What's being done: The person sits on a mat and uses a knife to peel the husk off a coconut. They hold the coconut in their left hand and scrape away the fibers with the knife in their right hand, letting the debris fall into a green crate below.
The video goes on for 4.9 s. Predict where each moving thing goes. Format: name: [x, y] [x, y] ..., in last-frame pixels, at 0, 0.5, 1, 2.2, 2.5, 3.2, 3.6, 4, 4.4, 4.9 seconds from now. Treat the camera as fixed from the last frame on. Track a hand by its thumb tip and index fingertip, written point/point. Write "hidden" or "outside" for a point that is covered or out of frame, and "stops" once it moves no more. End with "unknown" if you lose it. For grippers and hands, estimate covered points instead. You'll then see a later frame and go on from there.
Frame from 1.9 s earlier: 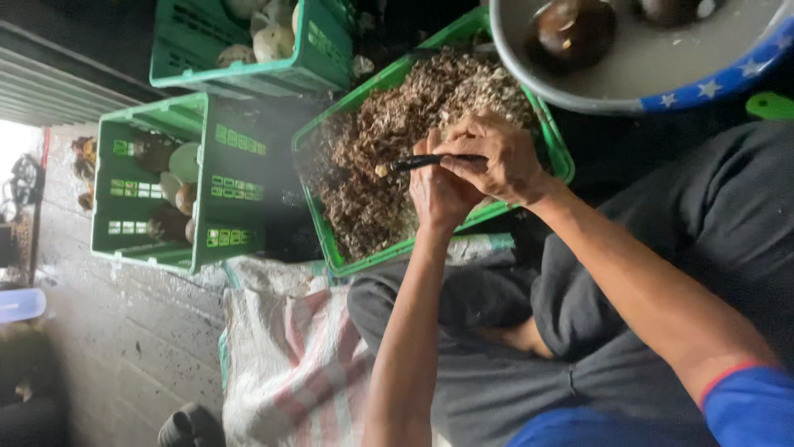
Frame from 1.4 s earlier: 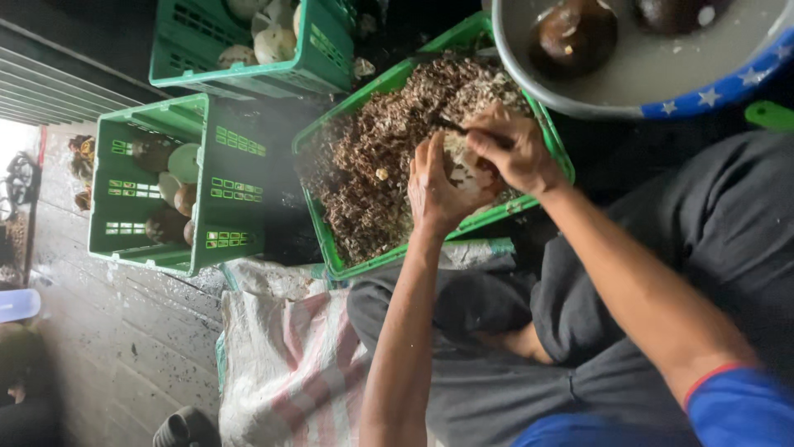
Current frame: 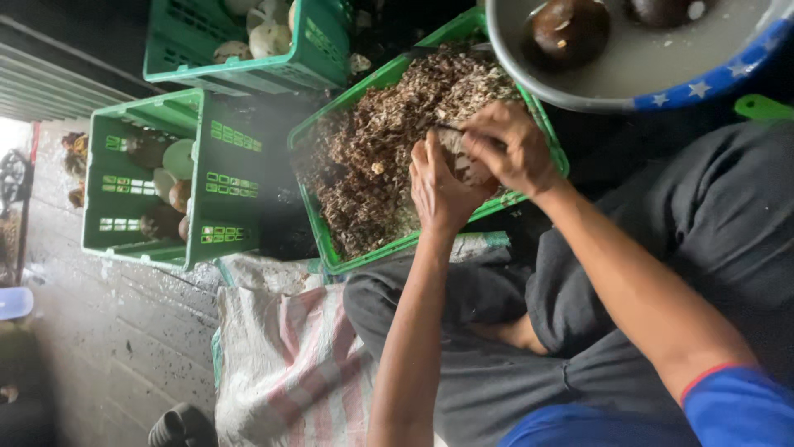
partly peeled white coconut: [466, 161] [461, 153] [462, 151] [471, 162] [467, 155] [466, 160] [465, 151] [463, 145] [464, 146] [472, 157]
black peeling knife: [462, 133] [450, 123] [479, 114] [472, 130] [474, 125] [462, 128] [485, 115] [490, 118] [489, 127] [507, 101]
left hand: [503, 184]/[432, 129] [497, 174]/[425, 124] [495, 180]/[429, 127] [493, 185]/[436, 124] [492, 176]/[436, 119] [496, 184]/[432, 128] [493, 183]/[430, 125] [487, 180]/[429, 125] [488, 181]/[431, 127] [490, 194]/[442, 119]
right hand: [463, 137]/[463, 132] [455, 127]/[457, 125] [476, 120]/[477, 114] [466, 130]/[469, 123] [474, 137]/[473, 132] [459, 128]/[459, 124] [484, 120]/[482, 118] [485, 122]/[489, 122] [484, 131]/[486, 128] [508, 116]/[503, 115]

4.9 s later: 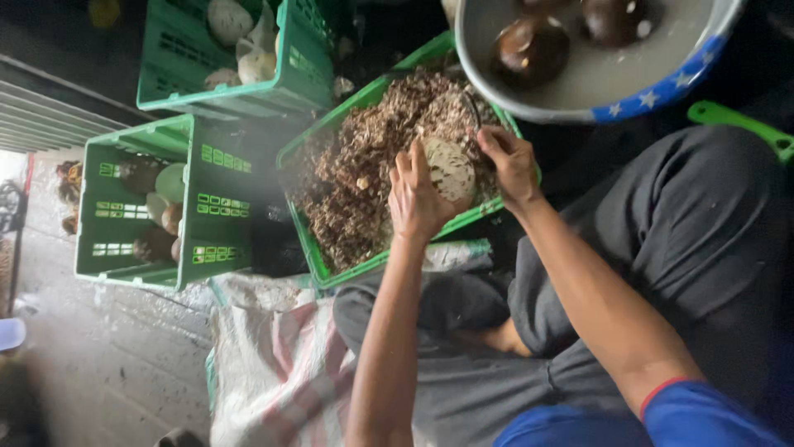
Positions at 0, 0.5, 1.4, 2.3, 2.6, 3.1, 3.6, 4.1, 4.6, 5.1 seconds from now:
partly peeled white coconut: [447, 173] [435, 177] [430, 175] [428, 168] [431, 168] stops
black peeling knife: [476, 119] [464, 129] [435, 165] [423, 165] [450, 148] [455, 131] [445, 141] [439, 140] [439, 137] [437, 148]
left hand: [466, 206]/[416, 139] [469, 194]/[393, 162] [463, 200]/[410, 154] [464, 186]/[408, 147] [463, 188]/[406, 146] [470, 204]/[403, 136] [465, 192]/[411, 141] [471, 191]/[414, 140] [460, 184]/[414, 137] [462, 187]/[409, 141]
right hand: [479, 133]/[474, 133] [471, 143]/[471, 140] [441, 175]/[437, 163] [428, 170]/[425, 162] [436, 157]/[437, 146] [454, 148]/[453, 144] [435, 144]/[439, 138] [436, 146]/[434, 142] [440, 142]/[438, 136] [439, 156]/[437, 143]

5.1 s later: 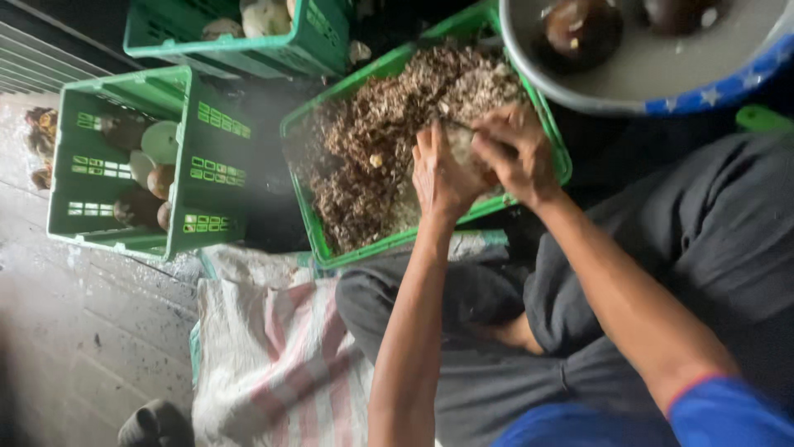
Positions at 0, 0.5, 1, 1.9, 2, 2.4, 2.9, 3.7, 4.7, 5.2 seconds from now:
partly peeled white coconut: [466, 155] [478, 139] [472, 150] [480, 155] [476, 163] [467, 150] [464, 159] [471, 149] [454, 147] [466, 154]
black peeling knife: [474, 130] [526, 89] [476, 123] [495, 115] [494, 101] [503, 96] [457, 131] [478, 115] [449, 135] [485, 130]
left hand: [493, 176]/[441, 120] [520, 165]/[433, 100] [508, 178]/[450, 116] [504, 197]/[462, 119] [474, 207]/[477, 121] [496, 187]/[435, 108] [498, 175]/[440, 110] [500, 180]/[445, 119] [482, 165]/[428, 131] [494, 186]/[439, 118]
right hand: [475, 140]/[476, 125] [524, 106]/[516, 107] [470, 128]/[476, 122] [505, 113]/[502, 115] [494, 118]/[495, 117] [509, 110]/[506, 110] [459, 138]/[467, 117] [479, 123]/[478, 117] [452, 142]/[448, 130] [477, 132]/[477, 131]

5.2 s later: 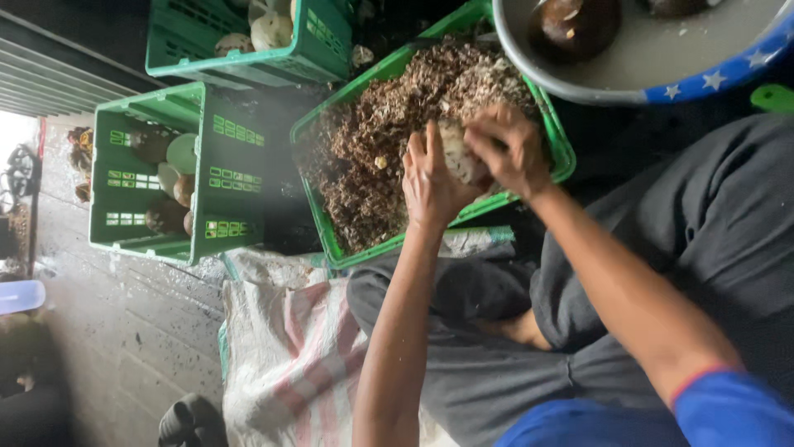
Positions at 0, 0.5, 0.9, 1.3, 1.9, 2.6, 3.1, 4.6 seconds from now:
black peeling knife: [476, 132] [468, 113] [468, 123] [483, 116] [503, 120] [474, 119] [465, 118] [467, 137]
left hand: [489, 186]/[431, 122] [491, 182]/[430, 117] [491, 168]/[425, 120] [492, 174]/[428, 130] [499, 201]/[435, 118] [490, 191]/[438, 124] [487, 189]/[438, 123] [470, 161]/[426, 121]
right hand: [468, 134]/[468, 132] [471, 122]/[470, 115] [464, 131]/[463, 121] [480, 123]/[479, 116] [496, 122]/[492, 117] [474, 125]/[475, 125] [460, 123]/[458, 118] [463, 141]/[463, 133]

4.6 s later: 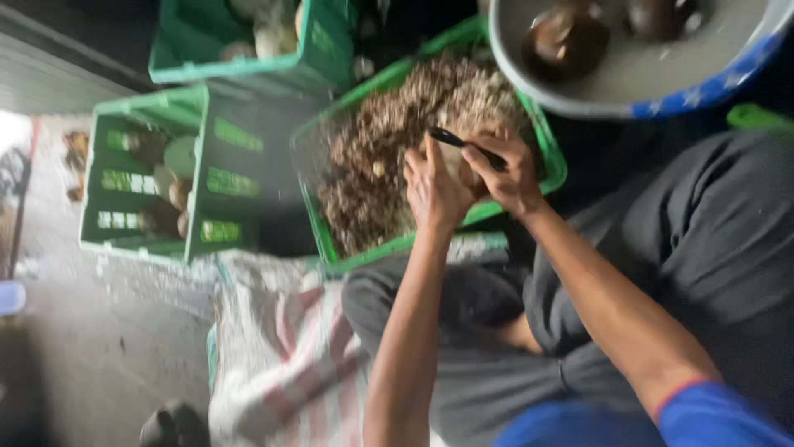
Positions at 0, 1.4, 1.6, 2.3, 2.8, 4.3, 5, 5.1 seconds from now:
black peeling knife: [465, 147] [528, 90] [504, 88] [493, 102] [485, 111] [500, 109] [484, 126] [477, 119]
left hand: [467, 170]/[427, 131] [473, 201]/[437, 133] [487, 204]/[433, 130] [478, 188]/[431, 136] [495, 187]/[427, 136] [496, 177]/[436, 128] stops
right hand: [461, 151]/[462, 143] [528, 105]/[521, 104] [506, 105]/[497, 113] [446, 161]/[438, 149] [494, 128]/[489, 127] [506, 127]/[501, 130] [475, 129]/[475, 125] [480, 124]/[478, 121]

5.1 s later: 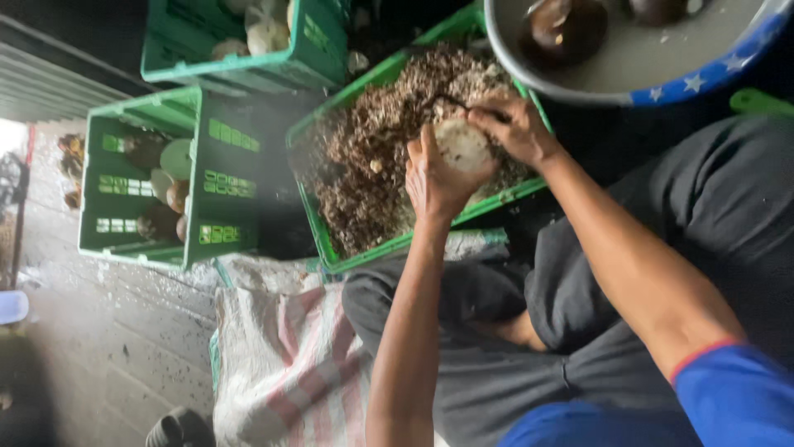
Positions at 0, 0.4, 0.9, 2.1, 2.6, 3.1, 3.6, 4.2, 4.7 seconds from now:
black peeling knife: [469, 109] [480, 117] [501, 86] [486, 93] [457, 128] [478, 97] [505, 109] [470, 115] [477, 124]
left hand: [492, 169]/[431, 125] [488, 178]/[430, 119] [467, 193]/[443, 113] [509, 192]/[446, 103] [487, 195]/[444, 116] [468, 197]/[470, 118] [496, 185]/[446, 109] [485, 153]/[445, 101] [490, 172]/[438, 108]
right hand: [472, 115]/[470, 111] [478, 124]/[479, 114] [497, 102]/[495, 103] [485, 100]/[483, 102] [463, 131]/[457, 125] [486, 109]/[482, 108] [491, 110]/[490, 108] [470, 121]/[466, 113] [466, 125]/[468, 130]

